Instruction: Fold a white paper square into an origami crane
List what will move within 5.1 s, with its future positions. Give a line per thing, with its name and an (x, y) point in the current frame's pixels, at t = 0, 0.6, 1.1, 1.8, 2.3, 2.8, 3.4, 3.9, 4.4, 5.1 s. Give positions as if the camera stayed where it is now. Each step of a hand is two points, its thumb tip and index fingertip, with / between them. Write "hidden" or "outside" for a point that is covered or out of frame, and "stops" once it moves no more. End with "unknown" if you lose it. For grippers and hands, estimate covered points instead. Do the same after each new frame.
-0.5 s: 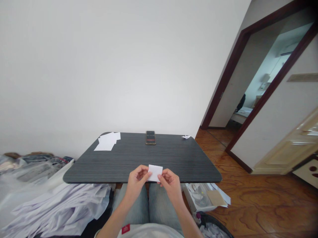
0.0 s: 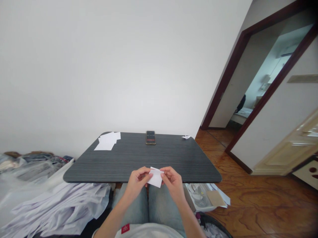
left hand: (154, 175)/(156, 173) (153, 176)/(157, 175) (154, 176)/(157, 174) (153, 176)/(157, 176) (152, 175)/(155, 177) (153, 176)/(157, 178) (153, 171)/(148, 178) stops
right hand: (161, 174)/(160, 172) (161, 174)/(161, 175) (160, 174)/(161, 176) (160, 175)/(160, 177) (163, 170)/(160, 172) (160, 174)/(158, 180) (159, 173)/(159, 178) (159, 174)/(158, 180) (159, 174)/(158, 181) (159, 175)/(159, 182)

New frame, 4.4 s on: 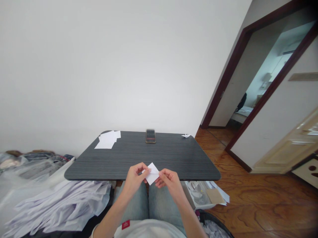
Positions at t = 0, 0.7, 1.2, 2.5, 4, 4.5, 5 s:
left hand: (152, 170)/(149, 174) (153, 170)/(150, 175) (153, 170)/(150, 166) (153, 171)/(149, 175) (151, 170)/(148, 174) (151, 170)/(149, 174) (154, 169)/(152, 173)

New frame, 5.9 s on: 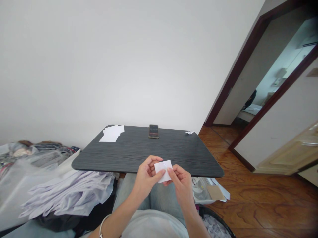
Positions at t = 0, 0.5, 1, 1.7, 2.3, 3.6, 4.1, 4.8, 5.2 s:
left hand: (167, 170)/(162, 162) (168, 169)/(162, 160) (167, 168)/(161, 158) (165, 168)/(160, 157) (166, 167)/(163, 162) (163, 164)/(159, 170) (160, 162)/(158, 171) (160, 164)/(155, 169) (164, 168)/(158, 174)

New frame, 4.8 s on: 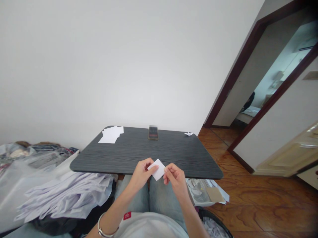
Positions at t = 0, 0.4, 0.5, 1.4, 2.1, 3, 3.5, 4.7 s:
left hand: (159, 165)/(154, 170) (162, 169)/(157, 175) (162, 169)/(158, 175) (157, 165)/(155, 170) (159, 170)/(160, 164) (159, 174)/(160, 171) (157, 170)/(157, 171) (157, 165)/(155, 169)
right hand: (165, 168)/(165, 174) (163, 168)/(164, 174) (163, 168)/(164, 174) (170, 164)/(172, 171) (166, 166)/(167, 167) (163, 172)/(162, 170) (162, 174)/(161, 174) (161, 171)/(161, 174)

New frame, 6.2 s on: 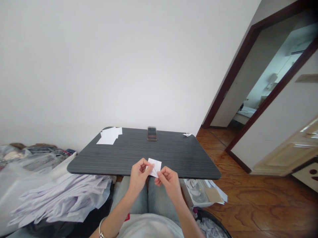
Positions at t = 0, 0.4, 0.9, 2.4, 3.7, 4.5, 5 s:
left hand: (154, 165)/(150, 169) (154, 164)/(150, 169) (154, 165)/(150, 169) (154, 166)/(151, 170) (155, 169)/(150, 167) (155, 169)/(149, 167) (154, 168)/(149, 162)

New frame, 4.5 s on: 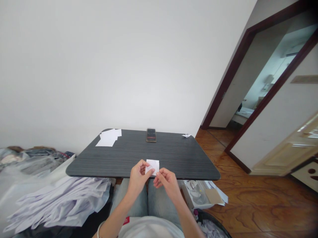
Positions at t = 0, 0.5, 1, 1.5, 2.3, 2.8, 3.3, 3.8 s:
left hand: (154, 170)/(149, 168) (154, 169)/(148, 163) (155, 170)/(150, 164) (157, 171)/(155, 173) (157, 171)/(158, 173) (157, 173)/(158, 175) (158, 177)/(159, 179) (153, 174)/(150, 179)

